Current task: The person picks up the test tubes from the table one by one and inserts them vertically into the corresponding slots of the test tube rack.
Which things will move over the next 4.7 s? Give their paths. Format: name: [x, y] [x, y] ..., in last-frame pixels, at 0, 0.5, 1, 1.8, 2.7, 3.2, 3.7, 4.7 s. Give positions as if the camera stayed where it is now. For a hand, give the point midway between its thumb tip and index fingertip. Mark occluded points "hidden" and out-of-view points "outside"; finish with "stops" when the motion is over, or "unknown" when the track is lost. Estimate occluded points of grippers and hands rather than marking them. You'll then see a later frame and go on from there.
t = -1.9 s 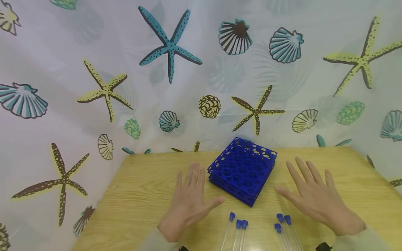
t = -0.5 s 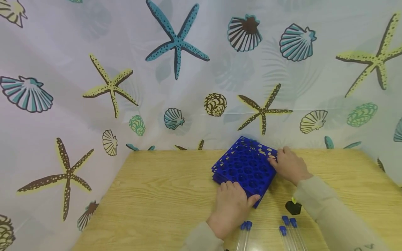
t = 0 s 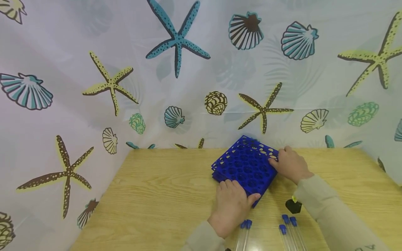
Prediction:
blue test tube rack: [245, 169] [246, 168] [248, 170] [249, 172] [252, 175] stops
left hand: [244, 189] [239, 186] [234, 184] [228, 180] [227, 180] [227, 184] stops
right hand: [272, 157] [274, 162] [275, 170] [272, 182] [273, 187] [273, 187] [277, 190] [292, 202]

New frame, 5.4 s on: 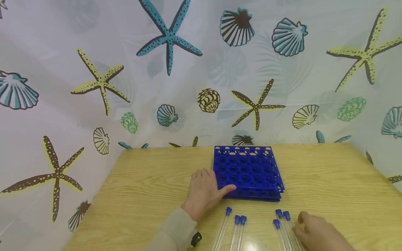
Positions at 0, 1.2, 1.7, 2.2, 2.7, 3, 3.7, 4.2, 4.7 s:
clear test tube with blue cap: [293, 233] [298, 231] [304, 224] [302, 212] [297, 199] [292, 190] [285, 170] [282, 171] [280, 175]
right hand: [291, 222] [292, 223] [294, 211] [292, 192] [289, 180] [287, 173] [284, 158] [282, 159] [280, 163]

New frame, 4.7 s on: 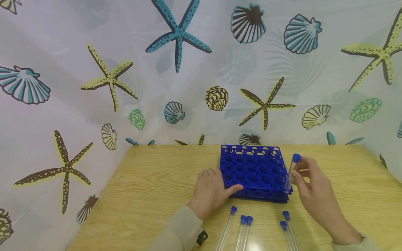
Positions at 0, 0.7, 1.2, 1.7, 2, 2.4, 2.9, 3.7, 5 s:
right hand: [290, 164] [288, 169] [290, 171] [289, 172] [290, 174] [295, 185] [297, 199] [287, 218] [293, 219]

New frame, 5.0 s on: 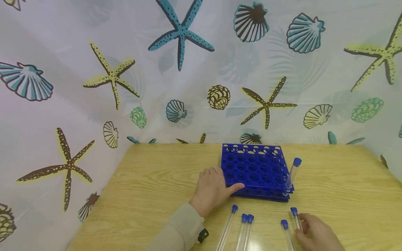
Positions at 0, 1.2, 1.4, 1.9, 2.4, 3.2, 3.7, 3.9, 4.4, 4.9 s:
clear test tube with blue cap: [300, 229] [312, 216] [312, 213] [310, 201] [306, 190] [301, 175] [300, 167] [299, 164] [295, 158] [292, 161]
right hand: [294, 218] [305, 195] [306, 191] [305, 181] [303, 174] [301, 164] [303, 156] [302, 154] [298, 150] [296, 154]

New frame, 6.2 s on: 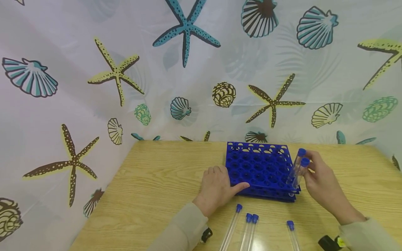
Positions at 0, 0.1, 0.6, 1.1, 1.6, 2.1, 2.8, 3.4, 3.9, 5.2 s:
right hand: [296, 159] [296, 159] [296, 161] [302, 166] [308, 178] [307, 193] [299, 210] [293, 223] [289, 235] [293, 235]

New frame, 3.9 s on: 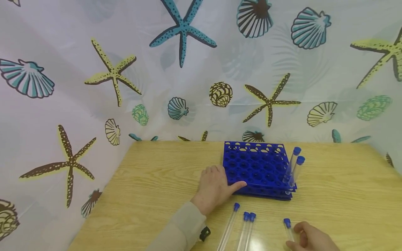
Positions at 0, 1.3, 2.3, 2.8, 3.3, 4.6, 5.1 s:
clear test tube with blue cap: [291, 238] [296, 238] [312, 227] [315, 219] [319, 207] [312, 169] [306, 153]
right hand: [286, 232] [290, 233] [303, 214] [306, 200] [309, 187] [309, 154] [306, 141]

